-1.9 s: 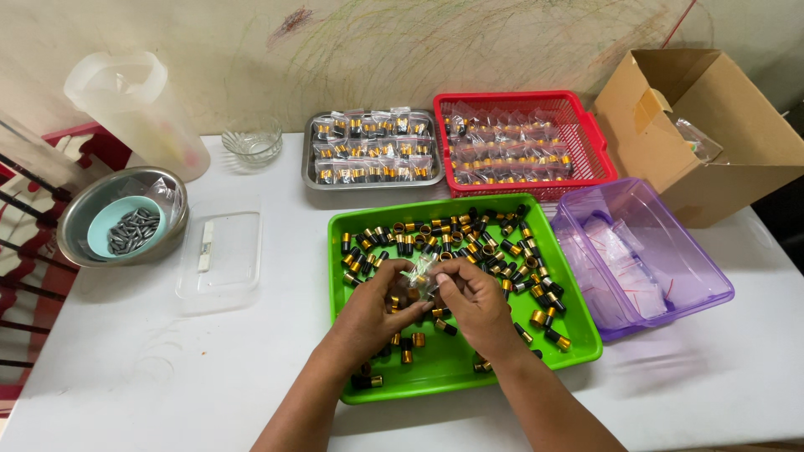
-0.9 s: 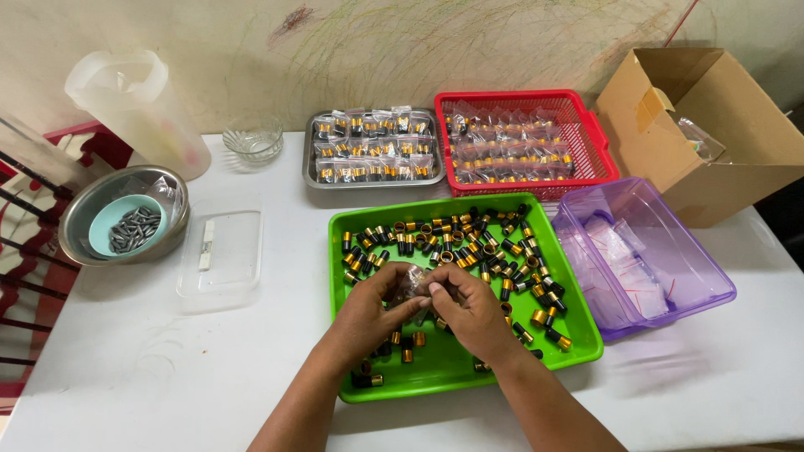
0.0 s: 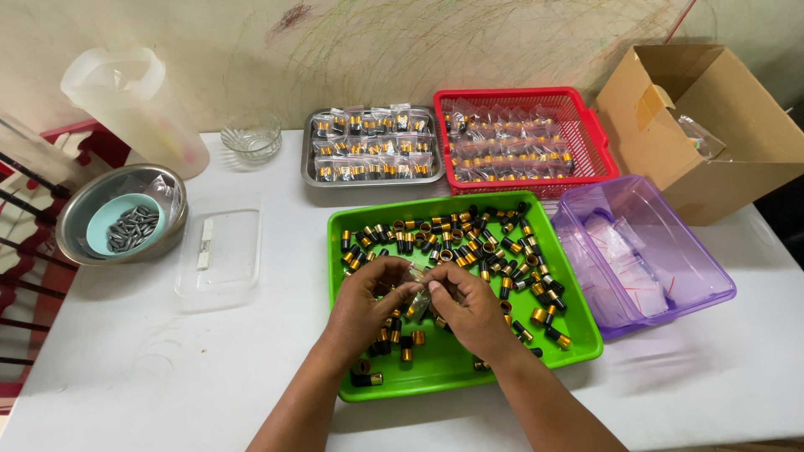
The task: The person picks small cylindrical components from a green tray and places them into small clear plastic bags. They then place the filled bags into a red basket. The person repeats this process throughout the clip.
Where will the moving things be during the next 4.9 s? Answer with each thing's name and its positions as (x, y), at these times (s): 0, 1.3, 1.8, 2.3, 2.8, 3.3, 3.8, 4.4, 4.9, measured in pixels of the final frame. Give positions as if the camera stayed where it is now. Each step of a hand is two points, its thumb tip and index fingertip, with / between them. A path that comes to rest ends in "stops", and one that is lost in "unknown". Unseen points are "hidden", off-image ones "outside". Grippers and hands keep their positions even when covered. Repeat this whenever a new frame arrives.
left hand: (418, 286)/(414, 270) (418, 287)/(421, 288) (408, 275)/(409, 281) (403, 271)/(406, 278) (401, 270)/(405, 276) (394, 265)/(398, 268) (407, 277)/(411, 272) (420, 299)/(413, 262) (424, 293)/(425, 277)
right hand: (434, 287)/(420, 287) (423, 293)/(423, 295) (430, 287)/(428, 291) (436, 284)/(432, 286) (439, 282)/(437, 286) (418, 300)/(411, 287) (412, 308)/(408, 292) (429, 289)/(423, 289) (427, 288)/(426, 279)

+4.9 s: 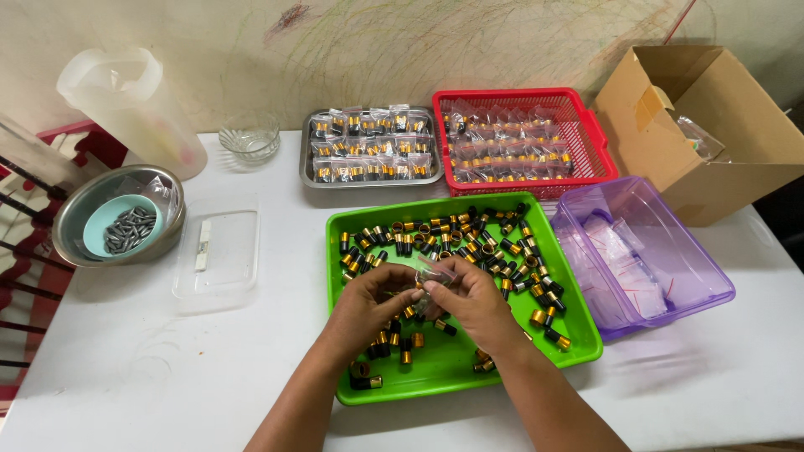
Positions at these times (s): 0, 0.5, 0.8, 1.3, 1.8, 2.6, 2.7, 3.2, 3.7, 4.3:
small clear bag filled with black-and-gold components: (428, 282) (428, 284) (426, 283) (424, 290) (430, 274) (452, 255) (484, 226) (571, 127) (569, 136) (490, 113)
left hand: (423, 293)/(424, 277) (418, 298)/(421, 270) (418, 298)/(420, 266) (423, 305)/(424, 267) (420, 291)/(418, 263) (423, 295)/(413, 259) (423, 294)/(413, 260) (422, 294)/(419, 265) (424, 296)/(418, 269) (424, 299)/(420, 272)
right hand: (426, 288)/(425, 279) (425, 287)/(425, 275) (427, 287)/(424, 276) (428, 284)/(424, 280) (425, 283)/(424, 268) (451, 263)/(448, 248) (485, 234)/(483, 221) (575, 130)/(577, 127) (567, 146)/(572, 138) (490, 109)/(492, 106)

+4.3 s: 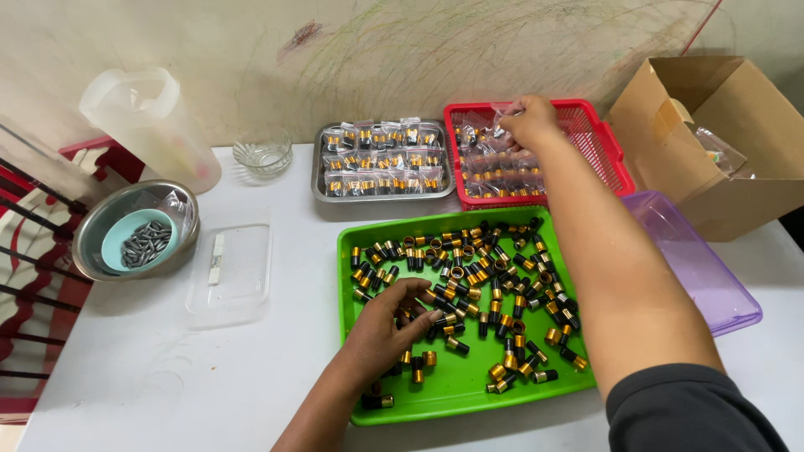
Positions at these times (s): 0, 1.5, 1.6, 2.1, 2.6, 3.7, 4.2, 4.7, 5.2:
small clear bag filled with black-and-gold components: (502, 124) (486, 135) stops
left hand: (437, 316)/(433, 287) (427, 300)/(420, 272) (417, 292)/(413, 270) (403, 282)/(403, 267) (408, 286)/(407, 267) (409, 286)/(409, 270) (412, 290)/(411, 273) stops
right hand: (502, 121)/(504, 118) (520, 159)/(514, 141) (554, 183)/(558, 171) (646, 297)/(634, 276) (642, 294)/(651, 298) (659, 259)/(646, 260) (656, 290)/(636, 292) (642, 257)/(643, 242) (621, 259)/(618, 255)

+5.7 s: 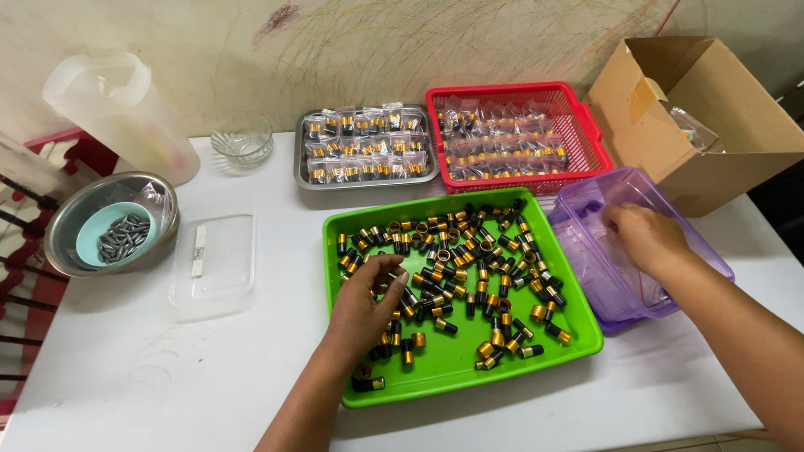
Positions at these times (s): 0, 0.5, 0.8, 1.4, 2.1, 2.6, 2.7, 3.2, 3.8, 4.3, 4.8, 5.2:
small clear zip bag: hidden (612, 202) (620, 219) (612, 230) (619, 209) (635, 200) (637, 194) (631, 204) (599, 230) (621, 217) (624, 230) (567, 225)
right hand: (615, 229)/(612, 233) (622, 222)/(619, 218) (616, 216)/(621, 218) (605, 233)/(603, 242) (622, 213)/(619, 222) (629, 210)/(625, 205) (632, 200)/(634, 205) (634, 204)/(620, 203) (613, 249)/(588, 243) (616, 223)/(620, 221) (618, 231)/(666, 243) (564, 238)/(552, 223)

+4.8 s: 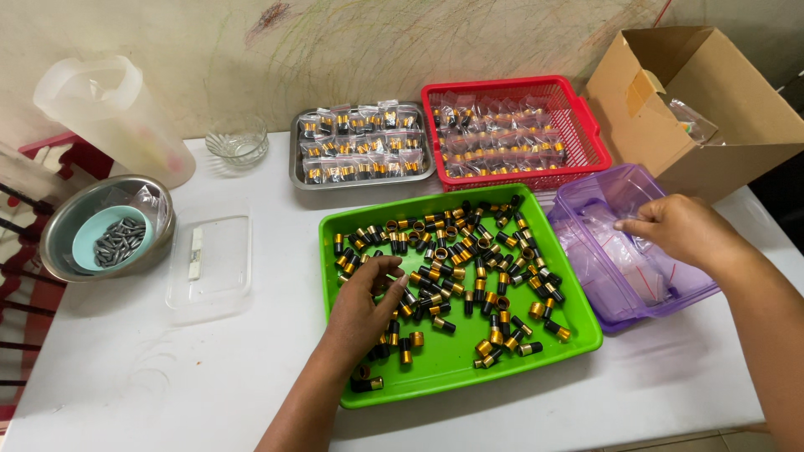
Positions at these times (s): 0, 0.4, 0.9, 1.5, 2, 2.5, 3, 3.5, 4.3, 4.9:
small clear zip bag: (623, 223) (564, 220) (410, 266) (409, 263) (411, 271) (413, 280) (406, 270) (408, 266) (383, 262) (365, 260)
left hand: (405, 281)/(403, 265) (395, 272)/(395, 256) (401, 273)/(401, 279) (384, 261)/(382, 259) (419, 297)/(407, 250) (413, 293)/(421, 268) (414, 294)/(410, 251) (409, 284)/(406, 255) (416, 297)/(415, 265) (380, 264)/(373, 241)
right hand: (617, 224)/(666, 235) (562, 233)/(549, 217) (415, 284)/(408, 255) (427, 256)/(421, 257) (421, 260)/(428, 278) (396, 289)/(422, 284) (415, 267)/(421, 271) (422, 262)/(415, 268) (395, 280)/(393, 302) (530, 235)/(510, 237)

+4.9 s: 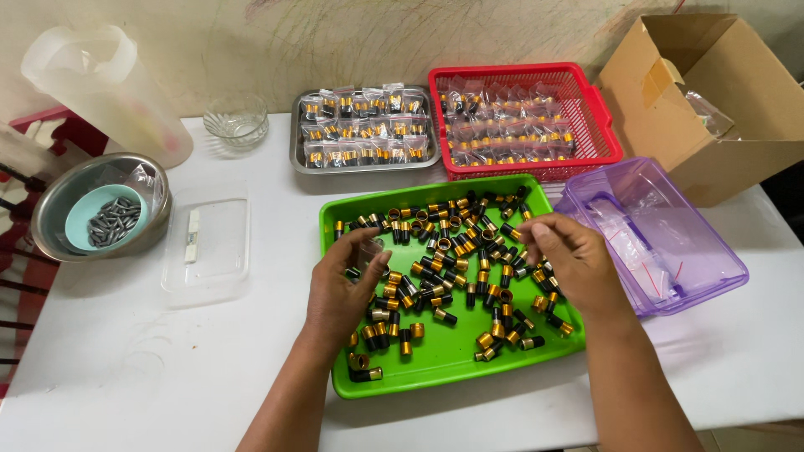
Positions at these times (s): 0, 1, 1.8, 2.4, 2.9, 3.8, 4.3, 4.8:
small clear zip bag: (368, 250) (328, 236) (336, 239) (338, 239) (350, 245) (359, 253) (331, 243) (392, 270)
small bunch of black-and-gold cylindrical components: hidden hidden hidden hidden (462, 304) (521, 215) (510, 216) (429, 252)
left hand: (384, 255)/(377, 231) (338, 233)/(333, 215) (348, 235)/(343, 216) (349, 236)/(345, 218) (367, 244)/(357, 222) (380, 250)/(368, 228) (350, 239)/(335, 220) (412, 272)/(403, 240)
right hand: (539, 230)/(519, 232) (489, 285)/(478, 279) (506, 303)/(490, 294) (488, 351)/(474, 348) (480, 329)/(461, 319) (534, 182)/(521, 192) (525, 198)/(506, 202) (438, 250)/(422, 246)

